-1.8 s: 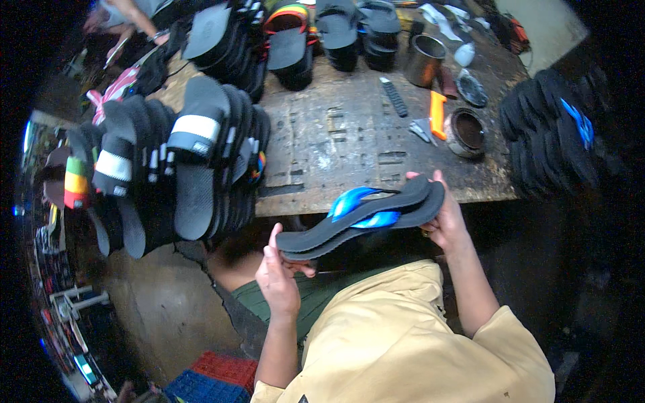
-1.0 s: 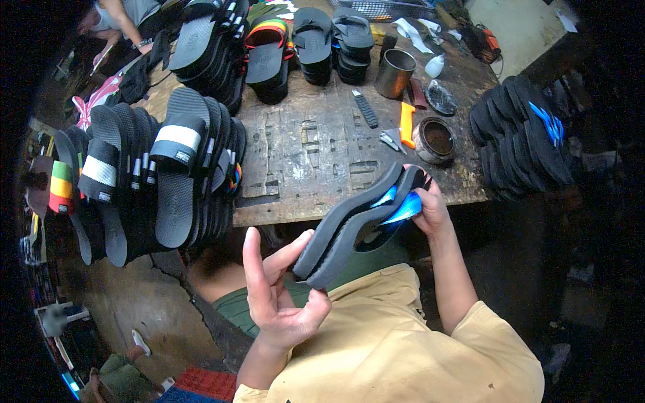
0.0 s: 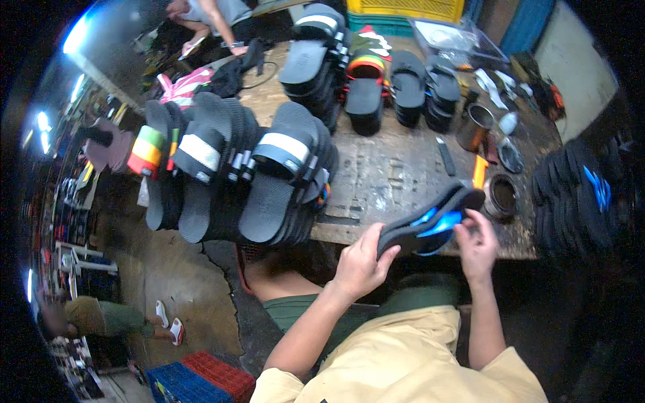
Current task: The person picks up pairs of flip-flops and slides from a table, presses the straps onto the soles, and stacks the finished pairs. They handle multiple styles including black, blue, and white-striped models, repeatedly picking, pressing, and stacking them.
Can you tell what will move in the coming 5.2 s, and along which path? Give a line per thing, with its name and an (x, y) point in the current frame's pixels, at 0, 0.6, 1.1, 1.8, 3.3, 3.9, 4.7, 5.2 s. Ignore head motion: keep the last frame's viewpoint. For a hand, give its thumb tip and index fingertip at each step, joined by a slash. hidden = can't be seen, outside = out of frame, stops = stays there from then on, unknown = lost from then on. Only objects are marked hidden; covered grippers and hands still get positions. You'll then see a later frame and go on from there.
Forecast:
pair of black flip-flops with blue straps: (427, 222) (416, 220) (272, 170) stops
black flip-flop with blue straps: (595, 204) (595, 204) (595, 204) (595, 204) (586, 200) (589, 203) (360, 216) (371, 212)
black flip-flop with blue straps: (595, 178) (595, 178) (595, 178) (595, 178) (601, 188) (601, 162) (410, 202) (410, 202)
small gray rag: (464, 191) (464, 191) (464, 191) (464, 191) (464, 191) (464, 191) (460, 189) (445, 219)
left hand: (394, 249)/(381, 224) (382, 238)/(365, 214) (234, 206)/(237, 204) (234, 252)/(224, 222) (273, 258)/(271, 251) (333, 265)/(341, 265) (369, 257)/(341, 233) (372, 228)/(365, 204)
right hand: (457, 226)/(469, 209) (469, 220)/(464, 204) (456, 220)/(454, 214) (447, 226)/(448, 218) (597, 200)/(603, 205) (613, 195)/(613, 187) (463, 202)/(466, 185) (450, 224)/(450, 219)

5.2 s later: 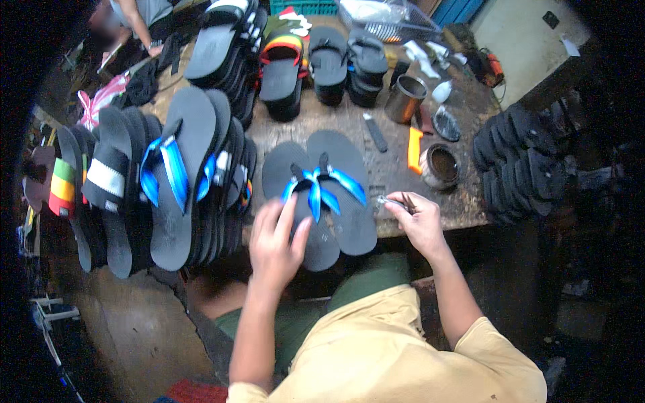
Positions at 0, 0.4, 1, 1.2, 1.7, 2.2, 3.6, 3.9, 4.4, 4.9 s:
black flip-flop with blue straps: (300, 205) (300, 205) (300, 205) (300, 205) (300, 205) (301, 214) (306, 208) (307, 239) (305, 262) (304, 259)
small gray rag: (383, 200) (346, 240) (336, 238) (320, 231) (376, 207) (408, 194) stops
small thread snips: (405, 204) hidden hidden hidden hidden (368, 270) (372, 250) (393, 227) (368, 225) (343, 214)
left hand: (304, 222)/(291, 198) (332, 192)/(324, 167) (329, 189)/(325, 167) (328, 188)/(324, 166) (316, 209)/(295, 180) (312, 224)/(305, 205) (339, 225)/(318, 203) (319, 262)/(324, 241) (317, 286)/(323, 271) (318, 285)/(322, 269)
right hand: (389, 204)/(389, 198) (357, 240)/(346, 237) (345, 246)/(342, 240) (339, 242)/(333, 235) (383, 210)/(382, 193) (355, 263)/(352, 251) (367, 240)/(365, 231) (382, 216)/(382, 206) (372, 233)/(374, 227) (347, 223)/(349, 216)

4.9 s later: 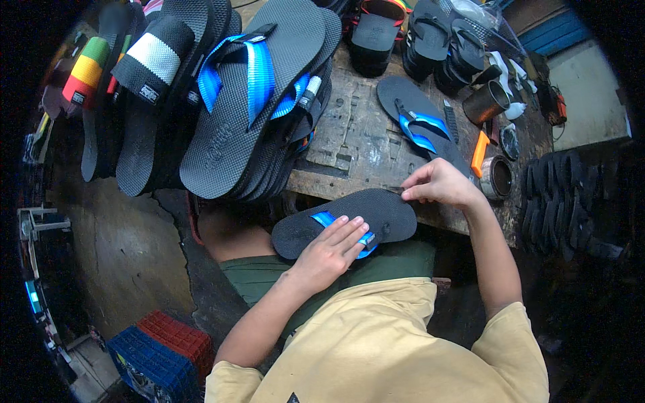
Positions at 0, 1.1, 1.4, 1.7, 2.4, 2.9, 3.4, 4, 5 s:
black flip-flop with blue straps: (345, 224) (383, 216) (373, 181) (368, 166) (392, 203) (378, 224) (381, 250) (397, 222) (391, 202)
black flip-flop with blue straps: (423, 129) (423, 129) (416, 136) (450, 143) (409, 215) (380, 242) (377, 230) (408, 241) (403, 216)
small thread snips: (400, 189) (433, 138) (440, 127) hidden hidden hidden (468, 228) (470, 233) (507, 206)
left hand: (352, 255)/(361, 239) (370, 234)/(391, 225) (361, 226)/(359, 194) (370, 212)/(350, 173) (350, 242)/(341, 225) (325, 253)/(310, 228) (276, 231)/(300, 219) (367, 270)/(318, 199) (318, 273)/(306, 225)
right hand: (403, 200)/(404, 194) (440, 139)/(446, 125) (435, 132)/(437, 121) (477, 142)/(477, 138) (455, 206)/(473, 173) (430, 247)/(436, 206) (459, 222)/(444, 203) (453, 242)/(455, 207) (522, 187)/(508, 157)

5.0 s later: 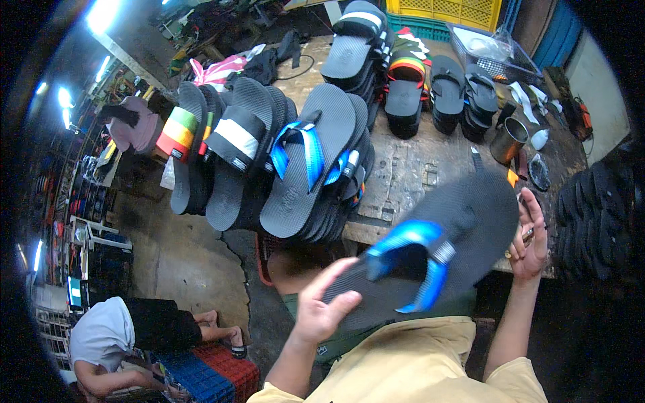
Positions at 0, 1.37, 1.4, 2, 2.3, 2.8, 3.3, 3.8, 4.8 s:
black flip-flop with blue straps: (415, 242) (322, 160) stops
black flip-flop with blue straps: (423, 252) (302, 154) stops
all-black flip-flop: (609, 237) (609, 237) (609, 237) (609, 237) (609, 237) (602, 238) (527, 232) (385, 221) (407, 215)
all-black flip-flop: (607, 191) (607, 191) (607, 191) (607, 191) (607, 191) (609, 194) (563, 190) (457, 211) (457, 211)
small gray rag: (499, 229) (499, 229) (499, 229) (499, 229) (499, 229) (499, 229) (499, 229) (499, 229) (481, 237)
small thread snips: (528, 236) (472, 239) (472, 238) hidden hidden hidden hidden hidden hidden
left hand: (358, 296)/(351, 261) (224, 223)/(239, 208) (220, 233)/(235, 211) (247, 237)/(240, 212) (268, 269)/(261, 250) (346, 278)/(351, 266) (392, 280)/(398, 269) (391, 268)/(363, 234) (417, 221)/(416, 199)
right hand: (540, 215)/(526, 190) (453, 237)/(449, 227) (452, 236)/(449, 227) (522, 258)/(520, 246) (624, 230)/(626, 213) (615, 222)/(617, 212) (562, 224)/(565, 212) (495, 229)/(501, 221) (487, 241)/(488, 232)

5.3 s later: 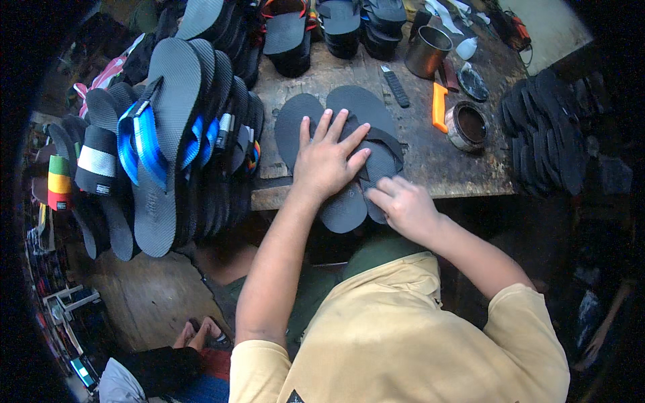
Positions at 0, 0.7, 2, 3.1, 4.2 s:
all-black flip-flop: (319, 163) (319, 163) (316, 185) stops
small gray rag: (369, 193) (349, 178) (437, 158) stops
small thread snips: hidden hidden (372, 245) (356, 230) (422, 180)
left hand: (367, 153)/(367, 126) (319, 147)/(315, 122) (325, 197)/(322, 175) (326, 203)/(322, 181) (347, 211)/(326, 182)
right hand: (386, 207)/(380, 202) (363, 196)/(359, 191) (362, 242)/(364, 234) (346, 225)/(350, 218) (404, 188)/(417, 174)

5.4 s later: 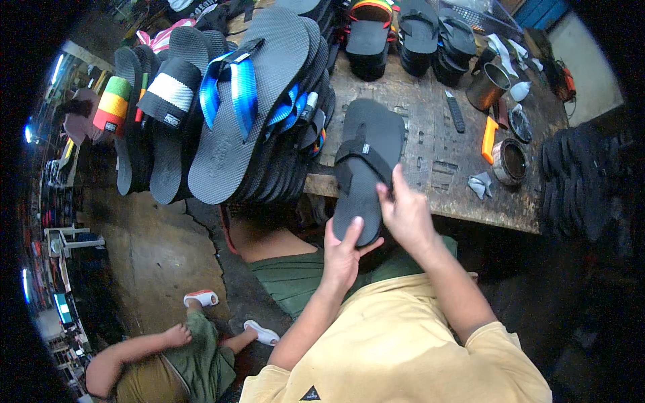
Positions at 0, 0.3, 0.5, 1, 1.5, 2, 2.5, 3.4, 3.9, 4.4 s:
all-black flip-flop: (361, 166) (402, 197) (411, 212) (374, 241) (395, 239) (404, 244) (423, 225) (413, 172) (408, 165) (235, 51)
all-black flip-flop: (369, 175) (415, 207) (421, 226) (373, 233) (395, 223) (407, 227) (435, 244) (428, 193) (427, 184) (189, 41)
small thread snips: (486, 190) (491, 187) (492, 194) (463, 230) (480, 216) (479, 220) hidden hidden (489, 188) (484, 193)
left hand: (355, 220)/(351, 210) (368, 237)/(351, 211) (365, 245)/(359, 220) (327, 243)/(315, 222) (294, 231)/(316, 217) (323, 234)/(316, 202) (397, 279)/(356, 200) (379, 224)/(357, 197) (399, 213)/(377, 181) (141, 180)/(135, 156)
right hand: (381, 187)/(394, 163) (469, 188)/(479, 163) (476, 210)/(472, 179) (439, 267)/(431, 201) (474, 217)/(456, 195) (483, 214)/(463, 205) (469, 226)/(466, 200) (459, 191)/(494, 165) (457, 189)/(456, 167) (465, 187)/(460, 188)

